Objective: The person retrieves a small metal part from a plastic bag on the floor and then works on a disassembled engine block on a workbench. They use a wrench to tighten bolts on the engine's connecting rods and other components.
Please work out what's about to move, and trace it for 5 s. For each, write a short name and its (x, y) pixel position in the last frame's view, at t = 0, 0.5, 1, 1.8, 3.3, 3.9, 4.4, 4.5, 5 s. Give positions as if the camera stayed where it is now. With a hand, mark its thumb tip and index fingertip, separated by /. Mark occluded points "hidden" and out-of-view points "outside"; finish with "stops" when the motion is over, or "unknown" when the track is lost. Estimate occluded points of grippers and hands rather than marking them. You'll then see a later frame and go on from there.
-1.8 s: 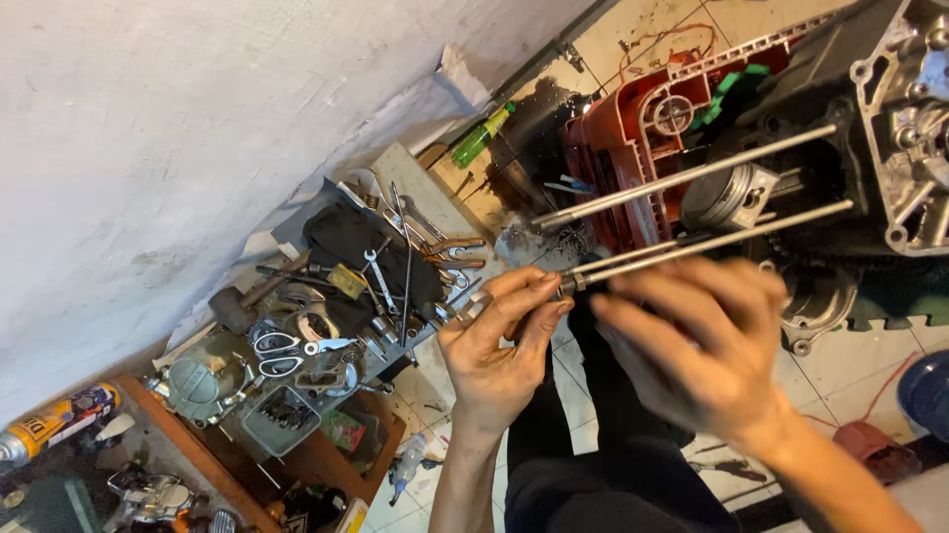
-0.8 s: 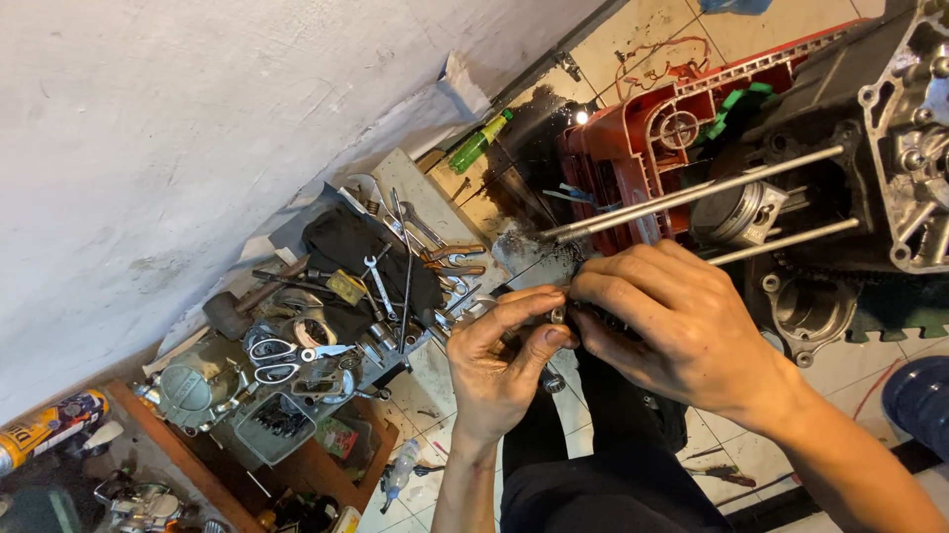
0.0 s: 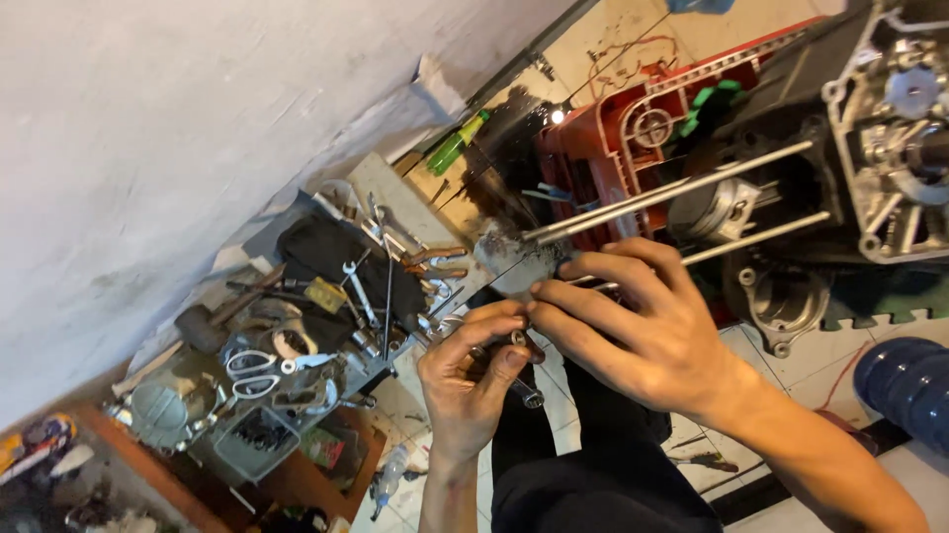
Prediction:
small silver combination wrench: (517, 385) (475, 440) (456, 427) (365, 505) (341, 501) (334, 495) (339, 489) (337, 487) (350, 479)
small silver nut: (517, 338) (478, 387) (462, 386) hidden hidden hidden hidden hidden hidden
left hand: (528, 351)/(523, 327) (494, 388)/(490, 384) (472, 389)/(474, 378) (361, 464)/(357, 465) (337, 464)/(340, 461) (330, 460)/(333, 457) (339, 455)/(339, 452) (337, 454)/(339, 451) (357, 446)/(357, 442)
right hand: (565, 341)/(535, 302) (583, 362)/(586, 350) (617, 351)/(620, 345) (410, 383)/(406, 374) (280, 399)/(256, 387) (287, 400)/(240, 376) (317, 395)/(310, 388) (337, 381)/(334, 362) (313, 351)/(306, 333)

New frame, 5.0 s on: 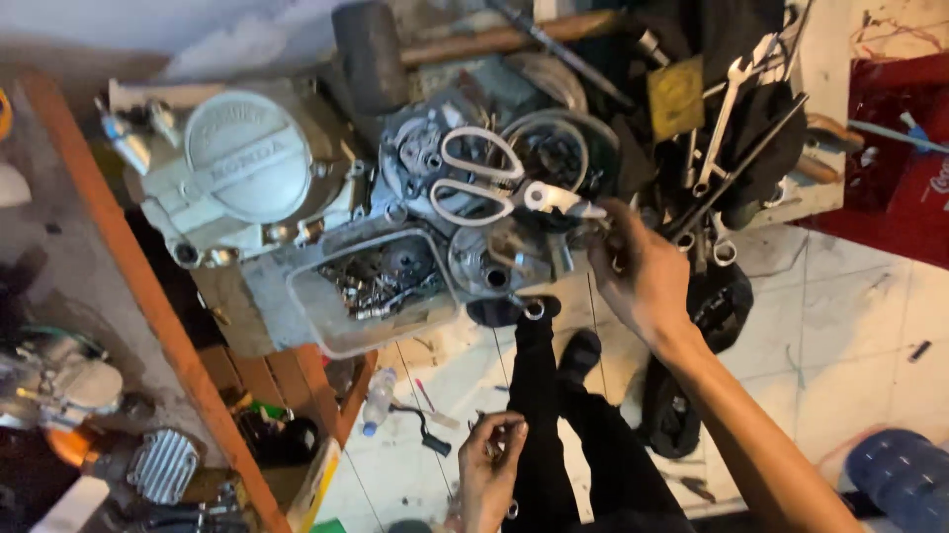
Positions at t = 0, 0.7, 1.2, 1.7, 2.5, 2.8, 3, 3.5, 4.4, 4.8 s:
small silver combination wrench: (504, 481) (529, 469) (524, 475) (514, 471) (611, 481) (667, 454) hidden hidden hidden hidden
black plastic bag of metal parts: (718, 303) (718, 303) (718, 303) (718, 303) (718, 303) (718, 303) (718, 303) (719, 316) (686, 312) (678, 315)
left hand: (523, 427)/(518, 422) (554, 414)/(550, 412) (544, 420)/(539, 419) (531, 418)/(527, 404) (631, 436)/(628, 427) (691, 439)/(686, 435) (698, 436)/(694, 434) (665, 438)/(663, 437) (667, 426)/(666, 423) (670, 426)/(669, 424)
right hand: (595, 242)/(601, 206) (581, 260)/(593, 203) (594, 190)/(587, 163) (666, 269)/(672, 237) (685, 394)/(687, 360) (677, 391)/(681, 376) (677, 358)/(690, 342) (673, 342)/(683, 325) (637, 352)/(636, 337) (631, 361)/(633, 344)

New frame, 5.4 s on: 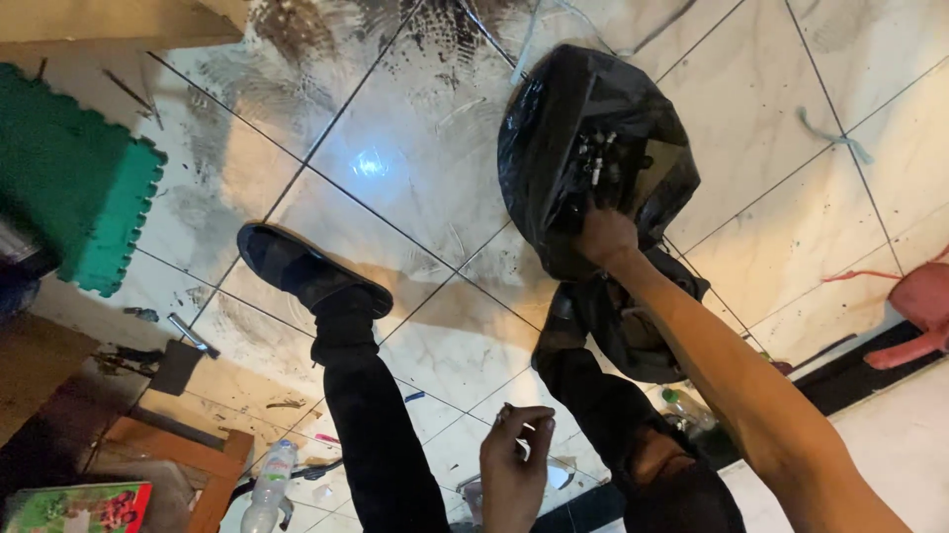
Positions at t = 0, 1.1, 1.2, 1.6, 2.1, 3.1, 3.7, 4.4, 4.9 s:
black plastic bag of metal parts: (596, 155) (612, 162) (617, 164) (613, 165) (613, 161) (611, 154) (633, 148) (630, 174) (613, 185)
left hand: (550, 422)/(548, 414) (547, 411)/(548, 406) (545, 407)/(546, 400) (547, 404)/(546, 398) (545, 401)/(543, 394) (549, 405)/(549, 396) (560, 402)/(558, 395) (560, 415)/(560, 402) (554, 416)/(555, 407)
right hand: (577, 239)/(588, 192) (600, 245)/(603, 192) (598, 262)/(591, 210) (598, 230)/(606, 191) (600, 257)/(600, 220) (490, 214)/(507, 207) (573, 220)/(605, 206) (523, 244)/(553, 218) (618, 151)/(625, 131)

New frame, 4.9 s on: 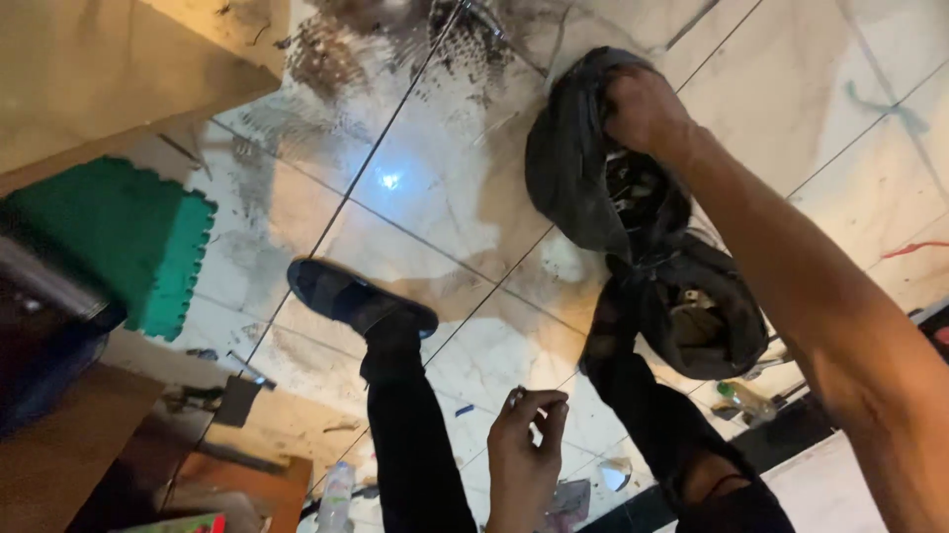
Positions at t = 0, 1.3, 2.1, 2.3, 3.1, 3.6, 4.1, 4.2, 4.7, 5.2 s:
black plastic bag of metal parts: (605, 160) (600, 155) (628, 154) stops
black fabric bag: (697, 308) (697, 308) (697, 308) (700, 290) (719, 272) (662, 269) (645, 255) (640, 259) (651, 253) (624, 265)
left hand: (562, 408)/(562, 399) (575, 398)/(573, 390) (592, 399)/(590, 396) (585, 405)/(585, 401) (601, 389)/(600, 382) (588, 399)/(587, 392) (578, 396)/(578, 389) (581, 398)/(580, 391) (589, 396)/(586, 385) (579, 396)/(578, 385)
right hand: (611, 122)/(615, 99) (575, 171)/(553, 171) (704, 239)/(702, 237) (703, 300)/(731, 271) (809, 277)/(809, 281) (582, 260)/(606, 238) (627, 294)/(640, 276) (632, 305)/(641, 300) (645, 285)/(657, 263) (635, 305)/(630, 290)

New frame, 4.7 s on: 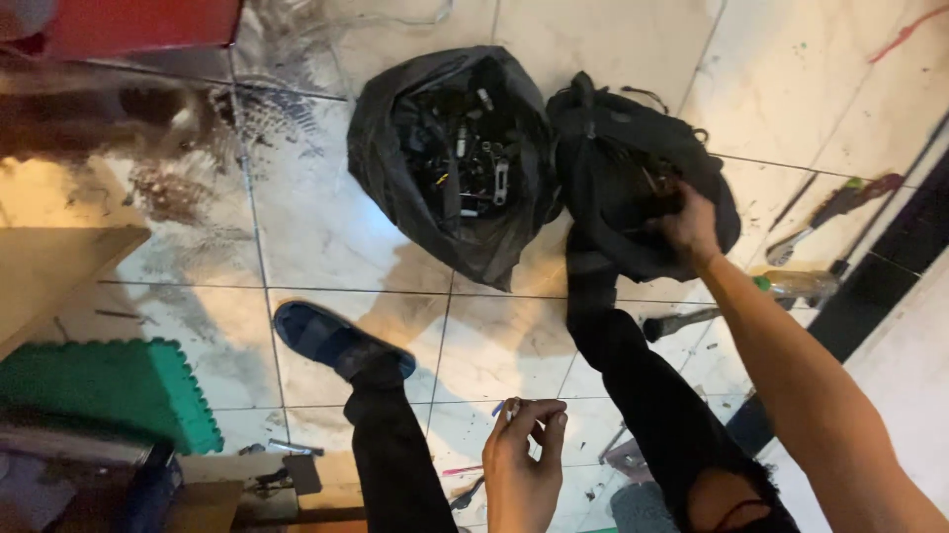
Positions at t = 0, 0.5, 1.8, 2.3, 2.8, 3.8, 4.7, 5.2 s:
small silver combination wrench: hidden hidden hidden hidden (445, 503) outside outside outside
black fabric bag: (642, 181) (636, 188) (617, 88) stops
left hand: (561, 416)/(557, 404) (554, 417)/(551, 404) (591, 417)/(590, 406) (460, 401)/(460, 390) (402, 471)/(412, 466) outside outside outside
right hand: (652, 216)/(658, 185) (667, 227)/(656, 211) (704, 177)/(720, 171) (402, 128)/(388, 122) (468, 291)/(448, 280) (231, 459)/(232, 448) outside outside

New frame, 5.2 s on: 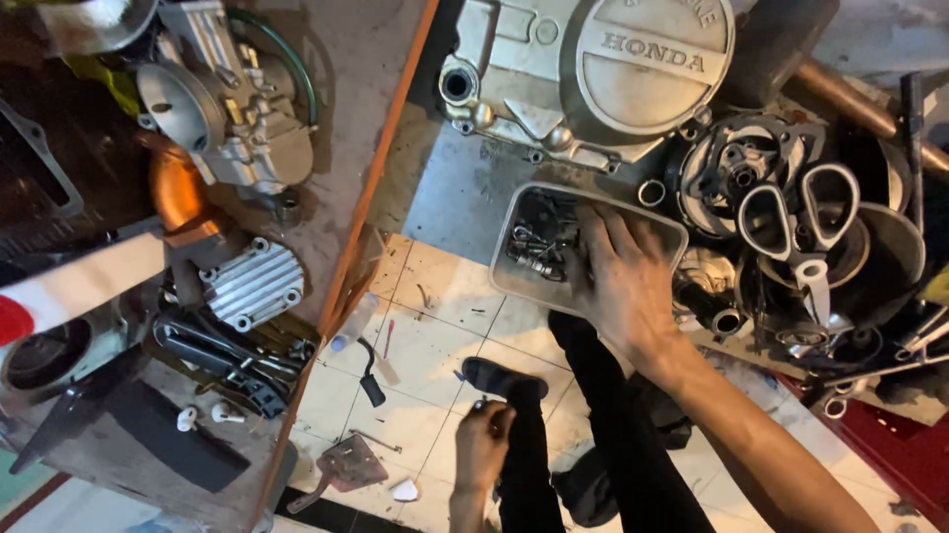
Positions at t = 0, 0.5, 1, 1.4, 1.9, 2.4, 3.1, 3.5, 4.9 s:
small silver combination wrench: (491, 459) hidden hidden hidden hidden outside hidden hidden hidden
small dark metal part: hidden (570, 245) (630, 333) (863, 393) outside outside outside outside hidden
left hand: (511, 412)/(508, 413) (547, 397)/(550, 386) (571, 429)/(579, 416) (662, 441)/(664, 423) (557, 423)/(566, 405) outside outside outside outside
right hand: (566, 253)/(582, 202) (568, 255)/(578, 240) (632, 342)/(632, 317) (895, 403)/(867, 382) outside outside outside outside unknown

